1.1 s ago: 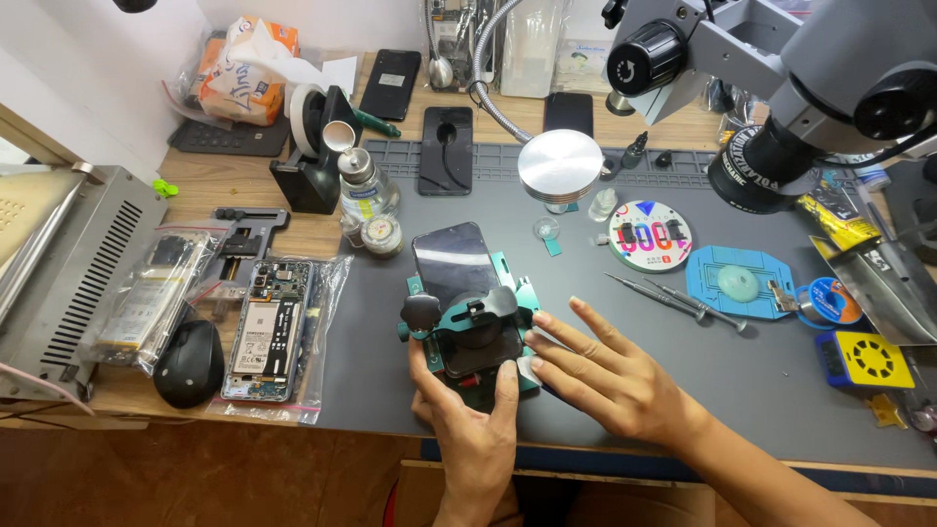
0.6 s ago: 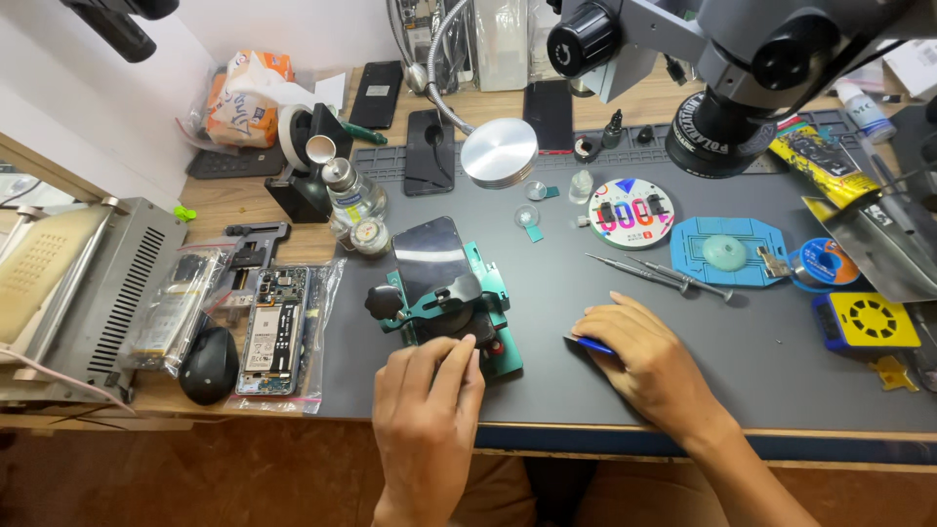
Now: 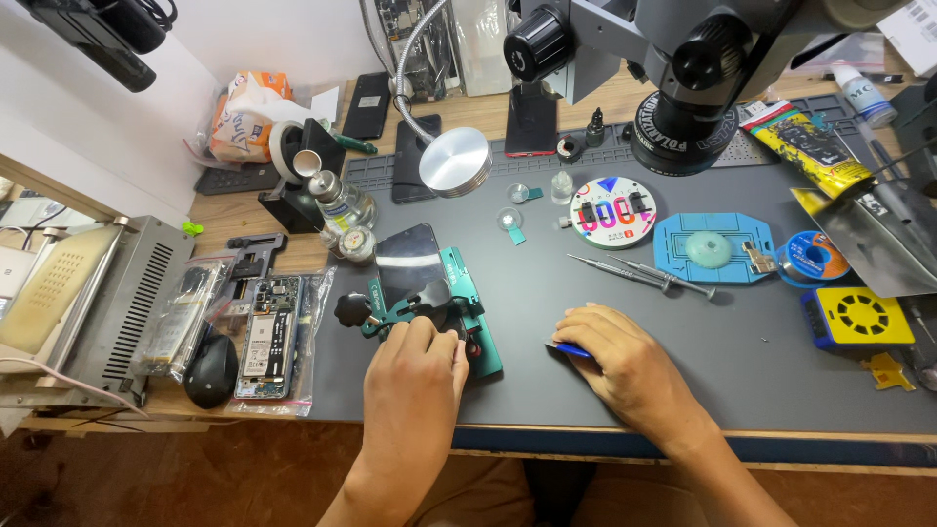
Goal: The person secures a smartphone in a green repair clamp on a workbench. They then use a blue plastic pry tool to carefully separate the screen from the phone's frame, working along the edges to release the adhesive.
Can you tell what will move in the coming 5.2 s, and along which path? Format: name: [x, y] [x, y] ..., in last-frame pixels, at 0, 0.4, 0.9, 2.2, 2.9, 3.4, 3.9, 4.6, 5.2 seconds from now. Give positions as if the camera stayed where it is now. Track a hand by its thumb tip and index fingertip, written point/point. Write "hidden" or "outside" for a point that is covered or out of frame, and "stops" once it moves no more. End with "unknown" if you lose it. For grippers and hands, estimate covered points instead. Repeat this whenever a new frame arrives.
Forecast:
left hand: [457, 345]/[445, 366] [458, 345]/[446, 359] [456, 337]/[446, 362] [379, 325]/[332, 287] [347, 328]/[357, 277] [331, 321]/[358, 282] [334, 325]/[351, 293] [345, 331]/[354, 283] [360, 329]/[356, 273]
right hand: [562, 353]/[556, 342] [561, 352]/[558, 342] [545, 359]/[551, 334] [535, 373]/[546, 338] [539, 369]/[543, 337] [540, 367]/[546, 336] [541, 366]/[545, 335] stops

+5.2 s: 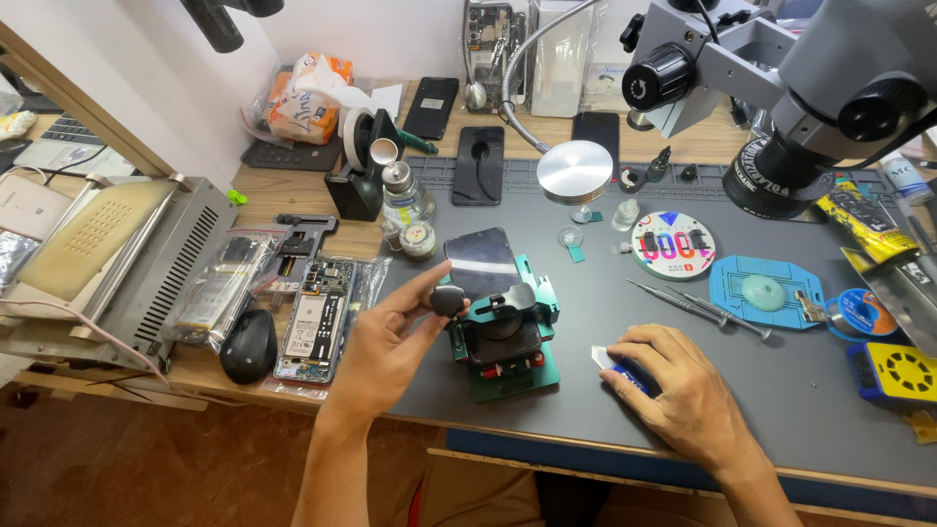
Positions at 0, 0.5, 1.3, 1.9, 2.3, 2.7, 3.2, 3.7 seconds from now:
green clamp's hinged arm with suction cup and knob: [493, 309] [495, 308] [496, 306] [488, 314] [489, 304] [591, 257] [602, 274] [597, 287]
left hand: [445, 320]/[447, 264] [460, 316]/[464, 287] [460, 326]/[450, 322] [458, 329]/[452, 321] [463, 336]/[437, 267] [506, 365]/[502, 352] [503, 365]/[513, 357] [502, 359]/[508, 351]
right hand: [608, 376]/[614, 353] [605, 376]/[610, 354] [486, 298]/[532, 298] [488, 341]/[471, 271] [489, 336]/[489, 264] [598, 276]/[611, 257] [638, 285]/[593, 281] [636, 233]/[651, 207]

